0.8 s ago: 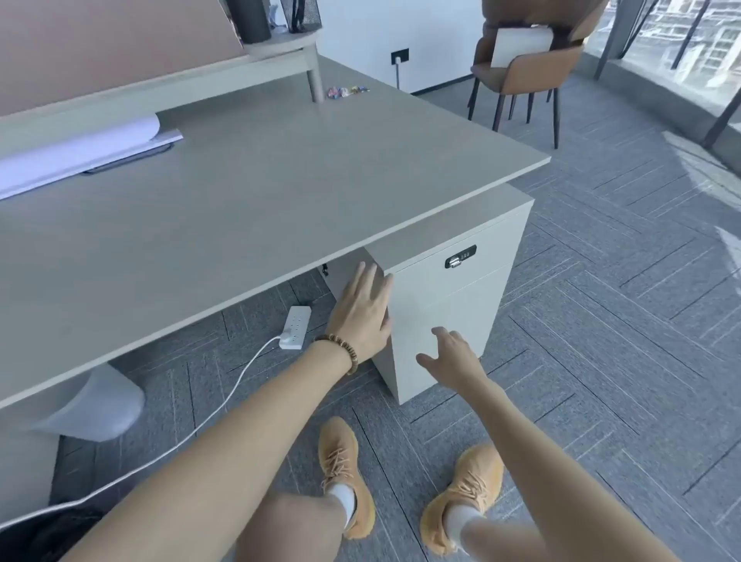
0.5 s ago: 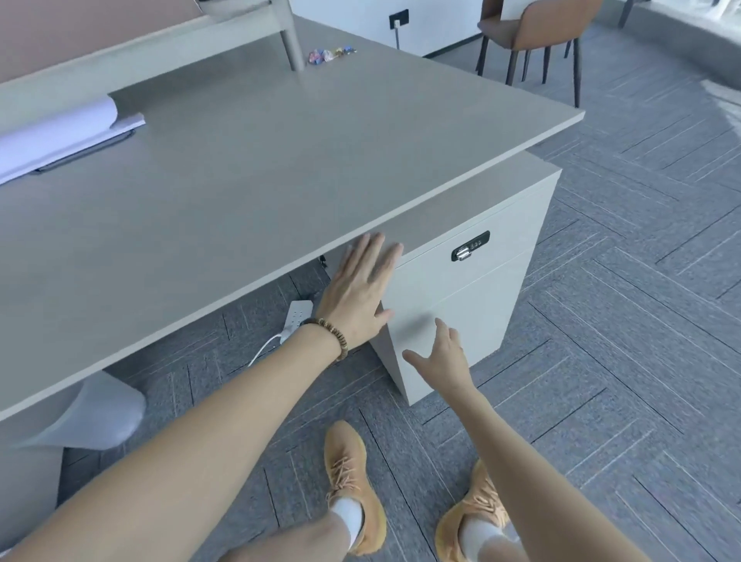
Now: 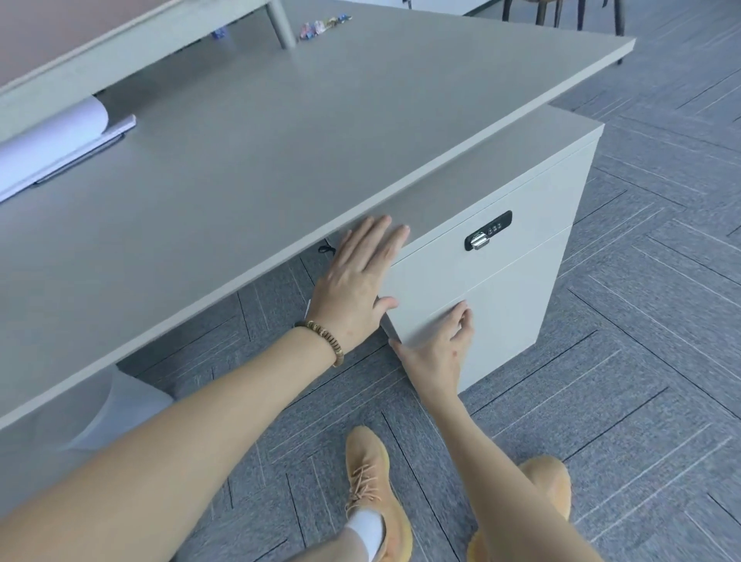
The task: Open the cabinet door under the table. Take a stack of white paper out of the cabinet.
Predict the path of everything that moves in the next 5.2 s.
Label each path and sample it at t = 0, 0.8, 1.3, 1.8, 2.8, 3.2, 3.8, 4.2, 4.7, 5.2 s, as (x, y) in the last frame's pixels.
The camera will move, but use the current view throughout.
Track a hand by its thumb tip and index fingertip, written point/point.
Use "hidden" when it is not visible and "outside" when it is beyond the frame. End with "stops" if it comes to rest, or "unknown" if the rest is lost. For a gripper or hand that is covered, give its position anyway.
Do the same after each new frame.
grey cabinet door: (492, 319) (547, 354) (615, 334) (643, 332) stops
stack of white paper: hidden (453, 337) (453, 337) (453, 337) (453, 337) (450, 320) (470, 355) (471, 354) (499, 384) (626, 540)
left hand: (393, 302)/(398, 226) (425, 342)/(397, 232) (452, 335)/(391, 240) (442, 317)/(396, 245) (466, 377)/(427, 360) (469, 372)/(429, 357) (482, 411)/(444, 405) (465, 398)/(456, 401) (490, 418)/(474, 411) (557, 517)/(538, 490)
right hand: (391, 341)/(462, 303) (574, 461)/(579, 364) (661, 382)/outside (614, 362)/(665, 314) (484, 357)/(502, 340) (480, 349)/(497, 333) (513, 378)/(525, 375) (496, 373)/(506, 374) (533, 405)/(546, 406) (683, 495)/(705, 499)

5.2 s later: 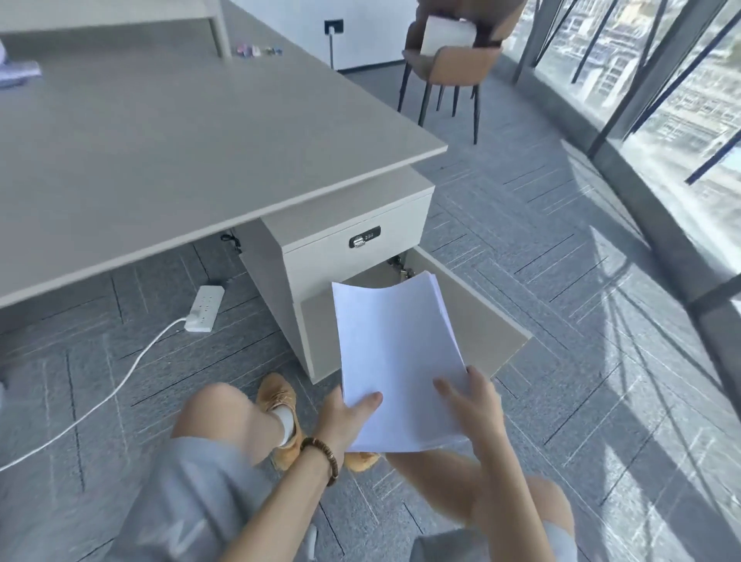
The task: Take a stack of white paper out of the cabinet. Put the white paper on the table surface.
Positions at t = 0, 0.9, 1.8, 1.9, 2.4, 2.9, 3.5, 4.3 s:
stack of white paper: (397, 363) (114, 94) outside outside outside outside (185, 44) (251, 57)
left hand: (380, 395)/(374, 387) (161, 195)/(144, 142) (81, 55)/(77, 38) (84, 58)/(72, 33) (99, 54)/(74, 28) (128, 95)/(112, 76) (199, 106)/(194, 100) (245, 91)/(224, 99)
right hand: (439, 380)/(449, 383) (275, 161)/(277, 164) (195, 35)/(198, 31) (197, 38)/(200, 32) outside (190, 32)/(195, 23) (251, 78)/(265, 88) (297, 79)/(313, 87)

